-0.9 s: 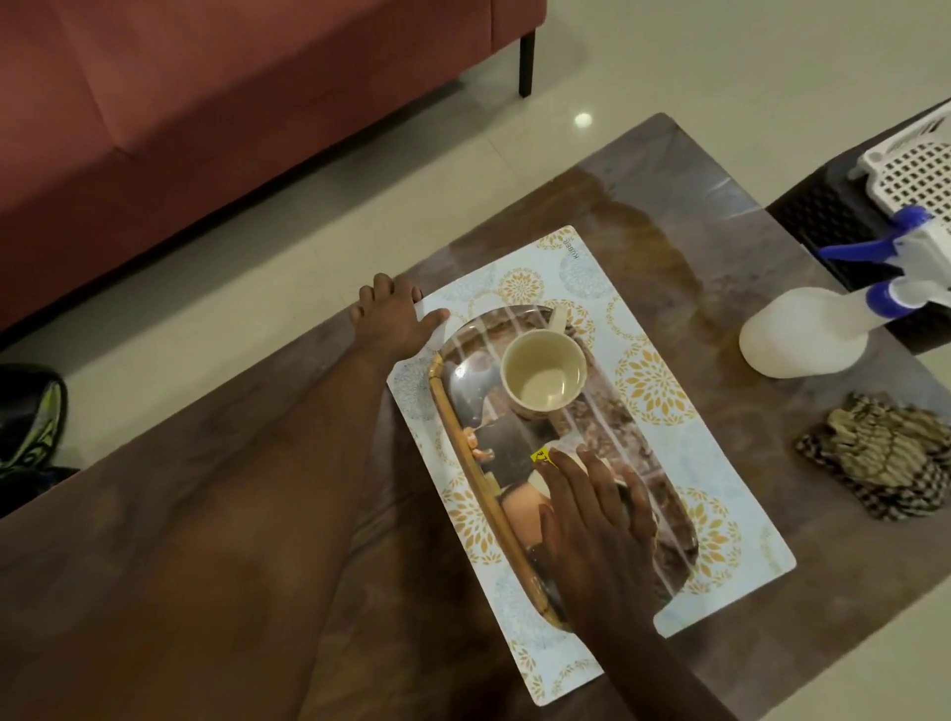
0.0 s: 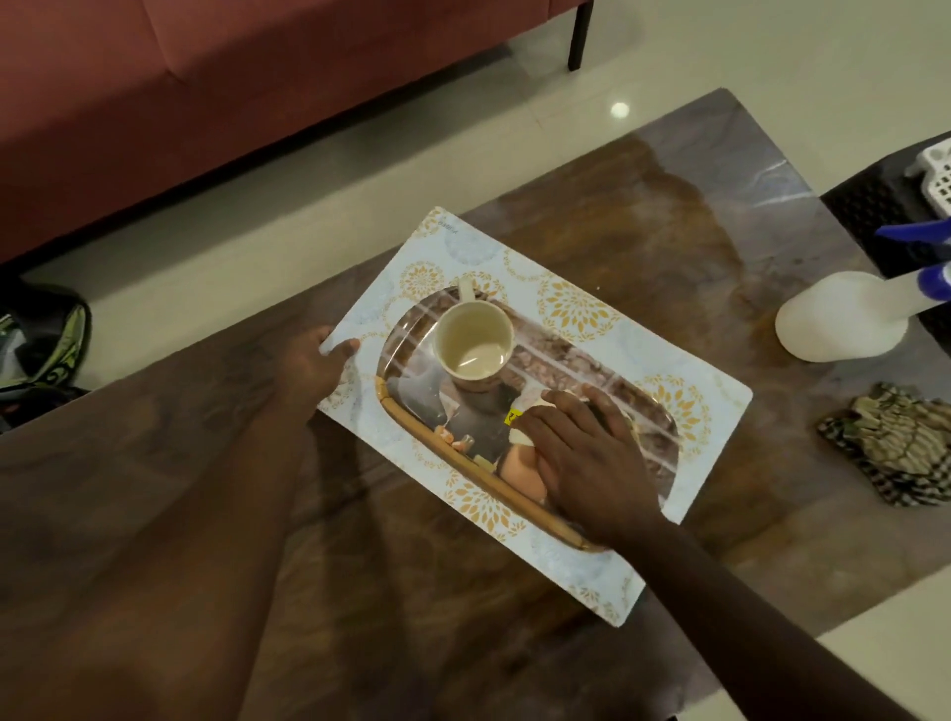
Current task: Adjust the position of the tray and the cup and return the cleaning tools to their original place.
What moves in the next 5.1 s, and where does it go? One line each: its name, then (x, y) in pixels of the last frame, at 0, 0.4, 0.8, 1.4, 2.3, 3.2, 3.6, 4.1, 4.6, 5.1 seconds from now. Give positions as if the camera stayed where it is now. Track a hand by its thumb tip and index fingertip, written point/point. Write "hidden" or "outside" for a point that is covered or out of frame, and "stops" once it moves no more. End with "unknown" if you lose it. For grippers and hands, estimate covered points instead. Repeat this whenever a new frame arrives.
floral placemat: (532, 412) (429, 434) (350, 505) (313, 542) (313, 542) (339, 525) (343, 524) (350, 521) (363, 516) (419, 493)
printed serving tray: (525, 418) (433, 440) (358, 512) (329, 546) (329, 546) (351, 528) (356, 527) (359, 515) (374, 513) (428, 491)
cream cup: (474, 343) (474, 343) (474, 343) (474, 343) (262, 541) stops
cream cup: (547, 422) (459, 429) (387, 499) (369, 521) (396, 495) (420, 478) stops
left hand: (352, 342)/(339, 343) (243, 497)/(243, 500) (185, 654)/(190, 647) (186, 608)/(169, 580) (300, 561)/(273, 511) (219, 587)/(209, 593) (213, 572)/(206, 591) (220, 569)/(208, 581) (235, 567)/(224, 580) (286, 548)/(271, 572)
right hand: (539, 444)/(523, 421) (452, 455)/(426, 446) (382, 523)/(347, 521) (349, 561)/(328, 535) (367, 527)/(365, 476) (465, 455)/(484, 441) (483, 442)/(490, 429) (467, 440)/(485, 423) (482, 453)/(491, 435) (549, 429)/(553, 406)

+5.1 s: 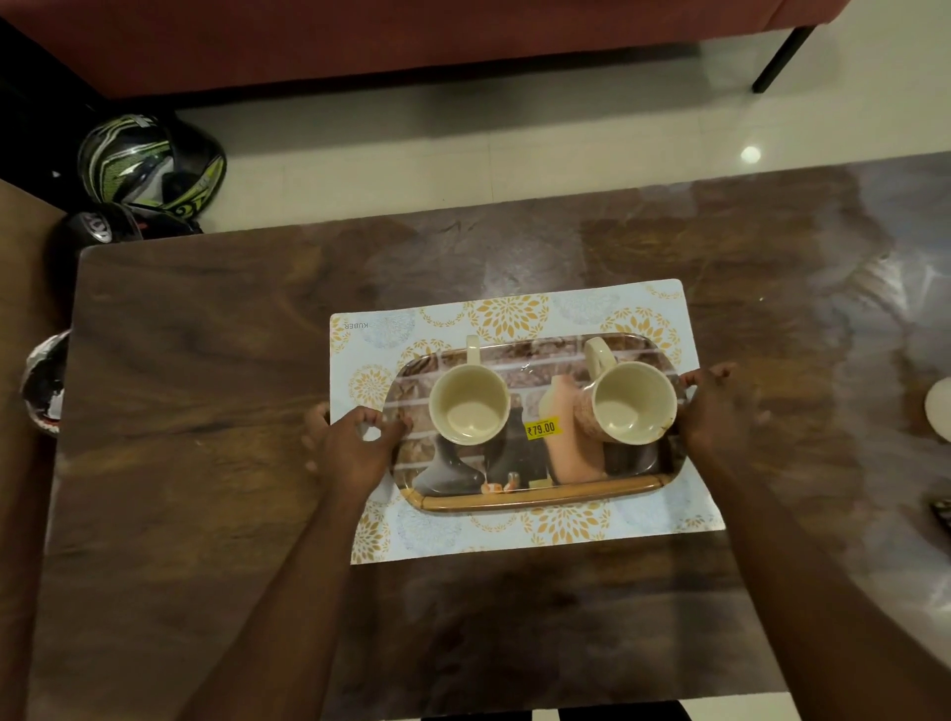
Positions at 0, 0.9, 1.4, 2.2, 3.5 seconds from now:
printed serving tray: (532, 422) (503, 410) stops
cream cup: (470, 404) (444, 398) (438, 407) (485, 420) hidden
cream cup: (632, 403) (598, 394) (597, 397) (545, 395) (545, 395)
white and blue spray bottle: (941, 409) (941, 409) (941, 409) (941, 409) (915, 377)
checkered cloth: (944, 514) (944, 514) (944, 514) (944, 514) outside
left hand: (408, 418)/(387, 433) (509, 406)/(471, 352) (476, 424)/(458, 372) (818, 407)/(794, 344) outside
right hand: (671, 408)/(681, 390) (551, 402)/(558, 367) (550, 408)/(573, 367) (813, 469)/(820, 437) outside

